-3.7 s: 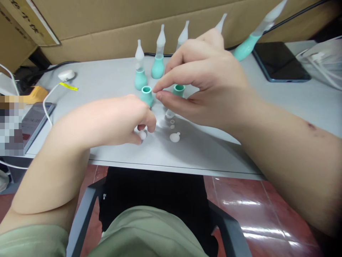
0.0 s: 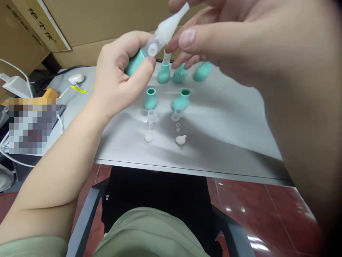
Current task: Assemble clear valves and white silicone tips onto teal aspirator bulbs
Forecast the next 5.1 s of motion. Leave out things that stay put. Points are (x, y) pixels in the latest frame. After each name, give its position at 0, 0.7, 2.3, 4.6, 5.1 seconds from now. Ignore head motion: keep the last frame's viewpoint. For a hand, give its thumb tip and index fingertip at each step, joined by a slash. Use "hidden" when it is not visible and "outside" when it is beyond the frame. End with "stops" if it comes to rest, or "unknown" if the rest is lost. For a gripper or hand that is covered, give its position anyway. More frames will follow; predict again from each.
teal aspirator bulb: (136, 64) (153, 70) (157, 69) hidden hidden
white silicone tip: (169, 26) (209, 49) hidden (235, 83) (213, 94)
clear plastic valve housing: (152, 47) (177, 62) (191, 63) hidden (209, 95)
left hand: (149, 58)/(164, 57) (174, 72)/(171, 69) (210, 85)/(206, 63) (194, 88)/(238, 58) (206, 86)/(203, 95)
right hand: (167, 41)/(161, 4) (156, 66)/(171, 63) (170, 53)/(184, 64) (184, 110)/(207, 63) (178, 100)/(198, 81)

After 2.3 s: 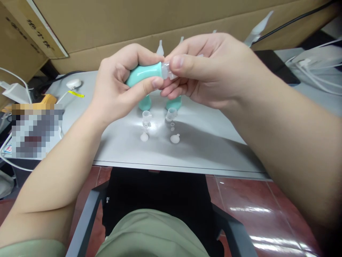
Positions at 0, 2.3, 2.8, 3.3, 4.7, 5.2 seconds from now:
teal aspirator bulb: (143, 75) hidden hidden (196, 109) stops
white silicone tip: hidden (206, 85) (185, 95) (181, 84) (178, 94) (176, 96)
clear plastic valve housing: (167, 71) hidden (191, 96) (192, 89) (219, 79) (202, 115)
left hand: (184, 88)/(182, 70) (179, 90)/(210, 65) (189, 88)/(186, 96) (186, 80)/(179, 83) (182, 97)/(181, 77) (180, 105)/(179, 90)
right hand: (158, 60)/(168, 70) (174, 110)/(190, 68) (168, 101)/(184, 84) (172, 93)/(169, 91) (197, 77)/(191, 89) (187, 124)/(196, 117)

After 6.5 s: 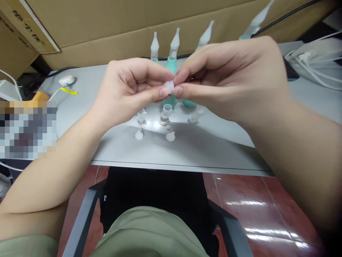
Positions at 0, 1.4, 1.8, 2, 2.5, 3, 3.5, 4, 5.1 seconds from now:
white silicone tip: (168, 87) (160, 100) (164, 100) (167, 101) (168, 102) (170, 103) (172, 96) stops
left hand: (169, 93)/(161, 79) (235, 134)/(194, 106) (182, 110)/(164, 96) (179, 130)/(169, 96) (163, 127)/(162, 96) (172, 123)/(168, 98) (171, 98)/(159, 94) (177, 111)/(168, 94) (178, 102)/(162, 95)
right hand: (160, 90)/(172, 90) (147, 114)/(162, 104) (150, 114)/(171, 105) (145, 117)/(173, 102) (141, 119)/(178, 106) (154, 119)/(180, 101) (160, 101)/(178, 98) (160, 93)/(184, 96) (164, 100)/(176, 96)

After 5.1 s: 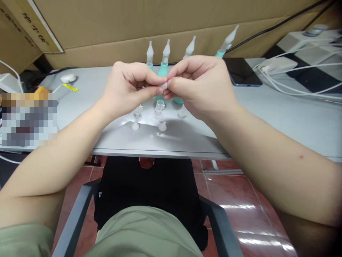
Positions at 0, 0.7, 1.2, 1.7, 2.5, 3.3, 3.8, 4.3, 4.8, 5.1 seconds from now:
white silicone tip: (164, 86) (161, 80) (168, 93) (174, 104) hidden (179, 126) stops
clear plastic valve housing: (182, 111) (182, 111) (182, 111) (182, 111) (182, 111) (182, 109) (171, 72) (158, 77) (156, 75) (156, 74)
left hand: (167, 89)/(156, 85) (164, 91)/(158, 78) (157, 85)/(159, 81) (167, 108)/(171, 105) (178, 82)/(159, 88) (198, 72)/(181, 67) (164, 83)/(155, 72) (168, 79)/(161, 77) (158, 75)/(159, 69) (156, 82)/(162, 71)
right hand: (157, 86)/(165, 81) (154, 83)/(167, 77) (178, 100)/(176, 98) (177, 123)/(180, 124) (186, 110)/(189, 98) (182, 110)/(175, 101) (150, 87)/(163, 62) (143, 84)/(161, 77) (154, 86)/(156, 77) (153, 84)/(157, 77)

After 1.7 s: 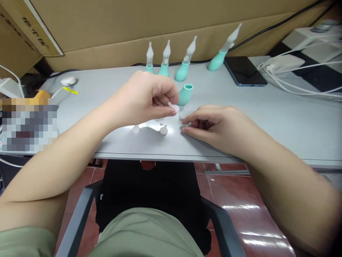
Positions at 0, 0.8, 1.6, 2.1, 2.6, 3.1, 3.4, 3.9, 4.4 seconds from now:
white silicone tip: (174, 109) hidden (182, 132) stops
clear plastic valve housing: (185, 112) (185, 112) (181, 112) (167, 76) (156, 81) stops
left hand: (167, 113)/(172, 111) (178, 89)/(159, 93) (200, 79)/(181, 73) (164, 88)/(155, 76) (167, 86)/(161, 81) (157, 80)/(159, 74) (155, 87)/(162, 76) (157, 87)/(163, 78) (159, 83)/(164, 78)
right hand: (178, 128)/(182, 128) (187, 116)/(190, 103) (183, 114)/(176, 105) (150, 92)/(163, 66) (142, 89)/(161, 81) (153, 93)/(155, 82) (152, 91)/(157, 82) (156, 85)/(156, 80) (155, 85)/(155, 82)

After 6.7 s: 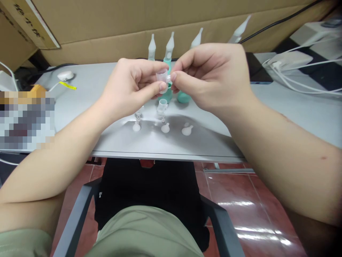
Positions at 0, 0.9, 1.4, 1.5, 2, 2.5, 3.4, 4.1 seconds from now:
left hand: (170, 86)/(166, 77) (174, 89)/(169, 89) (168, 83)/(167, 83) (168, 87)/(168, 85) (167, 85)/(174, 79) (170, 85)/(176, 79) (178, 83)/(171, 73) (191, 82)/(175, 82)
right hand: (159, 78)/(170, 82) (161, 82)/(176, 85) (156, 77)/(176, 78) (156, 78)/(172, 80) (156, 82)/(174, 75) (157, 79)/(171, 74) (160, 74)/(178, 80) (166, 76)/(179, 81)

